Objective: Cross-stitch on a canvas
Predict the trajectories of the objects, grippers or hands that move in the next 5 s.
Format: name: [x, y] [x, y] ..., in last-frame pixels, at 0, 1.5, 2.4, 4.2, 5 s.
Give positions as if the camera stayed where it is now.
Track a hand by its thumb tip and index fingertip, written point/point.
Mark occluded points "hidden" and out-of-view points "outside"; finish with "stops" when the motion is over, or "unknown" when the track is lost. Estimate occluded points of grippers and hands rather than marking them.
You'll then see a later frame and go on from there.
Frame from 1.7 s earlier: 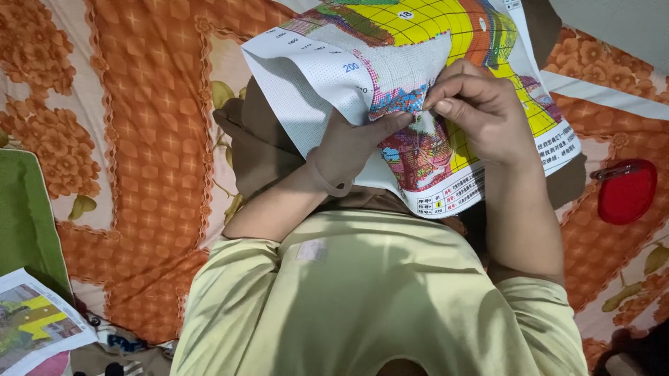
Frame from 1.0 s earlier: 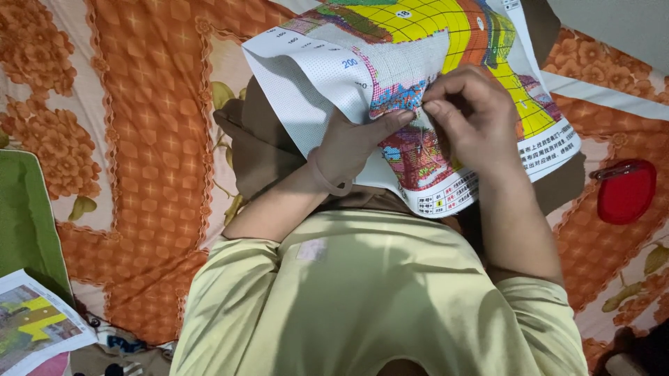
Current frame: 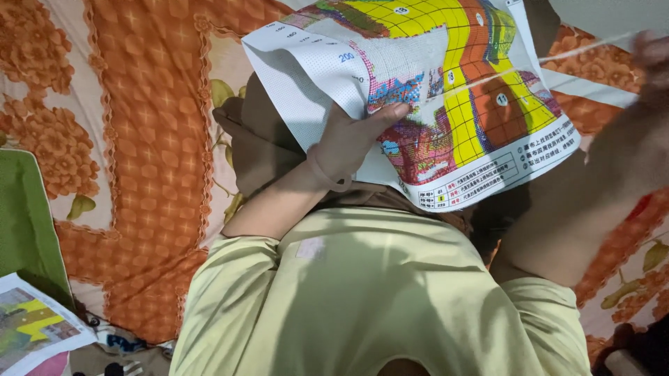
printed cross-stitch canvas: [412, 81] [411, 84] [416, 66] [413, 70] [415, 72]
needle with white thread: [634, 38] [414, 112] [423, 88] hidden [417, 98]
left hand: [405, 109]/[393, 72] [404, 108]/[402, 78] [410, 88]/[404, 54] [402, 96]/[383, 49] [405, 100]/[403, 67]
right hand: [663, 66]/[627, 73] [431, 110]/[424, 101] [438, 82]/[430, 80] unknown

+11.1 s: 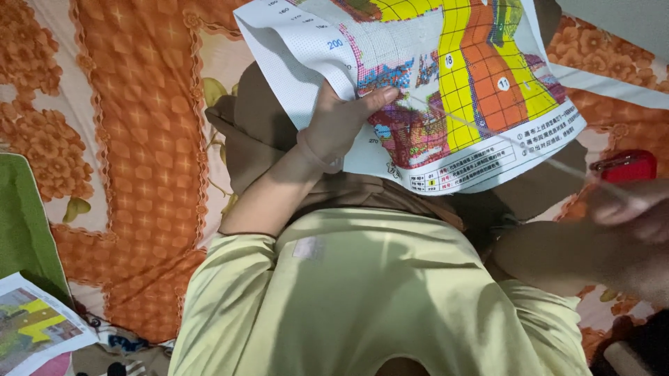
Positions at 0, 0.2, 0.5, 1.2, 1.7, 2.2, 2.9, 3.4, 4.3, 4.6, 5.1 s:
needle with white thread: hidden [577, 315] [443, 111] [407, 97] [411, 96] [412, 98] [390, 104] [560, 209] [414, 99] stops
left hand: [393, 95]/[378, 49] [391, 96]/[373, 53] [392, 97]/[375, 52] [398, 97]/[389, 64] [400, 98]/[389, 63] [401, 99]/[390, 61] [398, 97]/[394, 80] [398, 99]/[383, 65] [404, 101]/[402, 81] [403, 99]/[401, 78] [404, 85]/[384, 61]

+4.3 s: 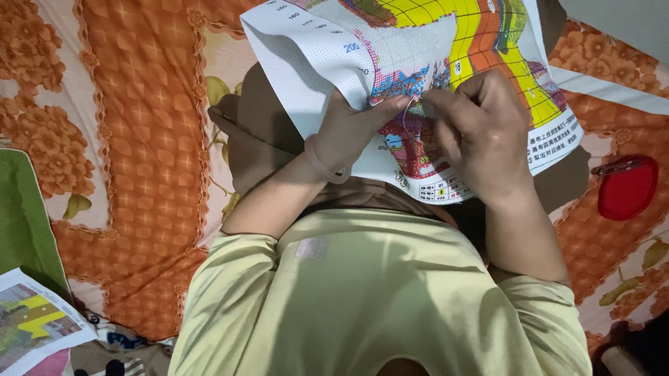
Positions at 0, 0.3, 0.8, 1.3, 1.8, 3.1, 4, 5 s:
printed cross-stitch canvas: [418, 72] [418, 72] [414, 70] [411, 70] [413, 70] [412, 72] [410, 57] [402, 57]
needle with white thread: [418, 98] [416, 99] [415, 97] [414, 97] [415, 96] [511, 108] [382, 133] [398, 83]
left hand: [408, 100]/[407, 80] [408, 98]/[406, 76] [408, 84]/[388, 60] [416, 78]/[391, 54] [403, 92]/[393, 58] [400, 96]/[382, 59] [389, 82]/[375, 83] [387, 85]/[376, 50]
right hand: [442, 101]/[431, 90] [440, 103]/[428, 89] [432, 94]/[422, 95] [429, 95]/[420, 95] [423, 92]/[426, 91] [583, 148]/[567, 126] [393, 132]/[387, 138] [410, 81]/[406, 74]

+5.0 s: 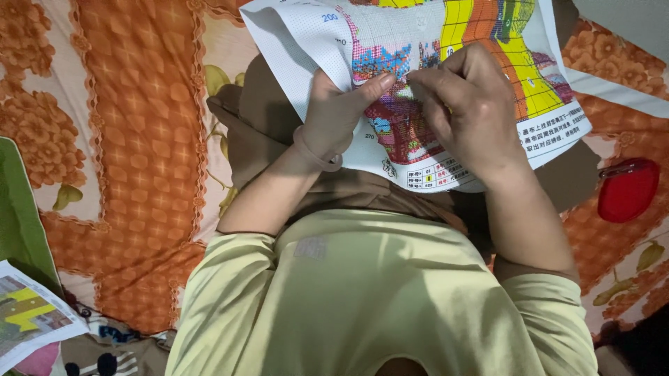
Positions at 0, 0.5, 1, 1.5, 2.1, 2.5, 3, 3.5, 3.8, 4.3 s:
needle with white thread: [405, 79] [406, 86] [411, 85] [410, 89] [398, 92] [464, 98] [417, 114] [402, 98] [402, 99] [406, 93]
left hand: [393, 81]/[382, 45] [393, 87]/[365, 32] [399, 83]/[381, 35] [398, 84]/[372, 32] [393, 90]/[382, 64] [388, 91]/[353, 32] [384, 91]/[356, 44] [385, 96]/[358, 44] [384, 98]/[362, 57] [387, 96]/[358, 44]
right hand: [417, 78]/[414, 70] [422, 84]/[419, 81] [429, 78]/[420, 77] [427, 81]/[418, 80] [407, 90]/[410, 84] [540, 103]/[525, 83] [444, 100]/[434, 102] [419, 97]/[411, 88] [419, 103]/[415, 94] [420, 87]/[413, 87]

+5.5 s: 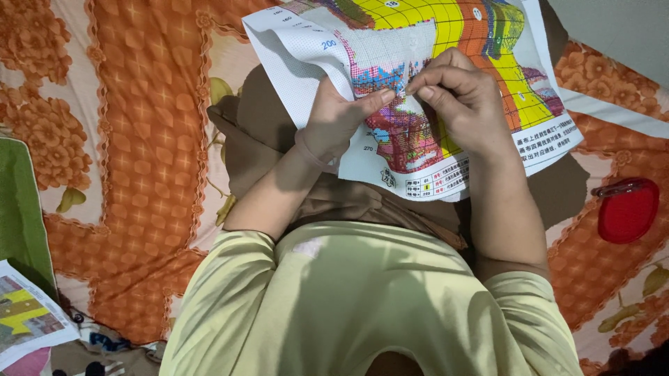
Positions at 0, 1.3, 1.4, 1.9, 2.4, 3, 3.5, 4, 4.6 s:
needle with white thread: [405, 95] [478, 93] [428, 86] [399, 91] [399, 94] stops
left hand: [392, 96]/[383, 52] [381, 94]/[347, 39] [380, 93]/[350, 42] [383, 94]/[357, 45] [385, 98]/[357, 44] [389, 96]/[382, 59] [387, 98]/[376, 59] [384, 101]/[362, 52] [391, 98]/[378, 55]
right hand: [419, 87]/[411, 85] [526, 70]/[526, 75] [451, 82]/[441, 85] [411, 95]/[406, 85] [410, 91]/[407, 90] stops

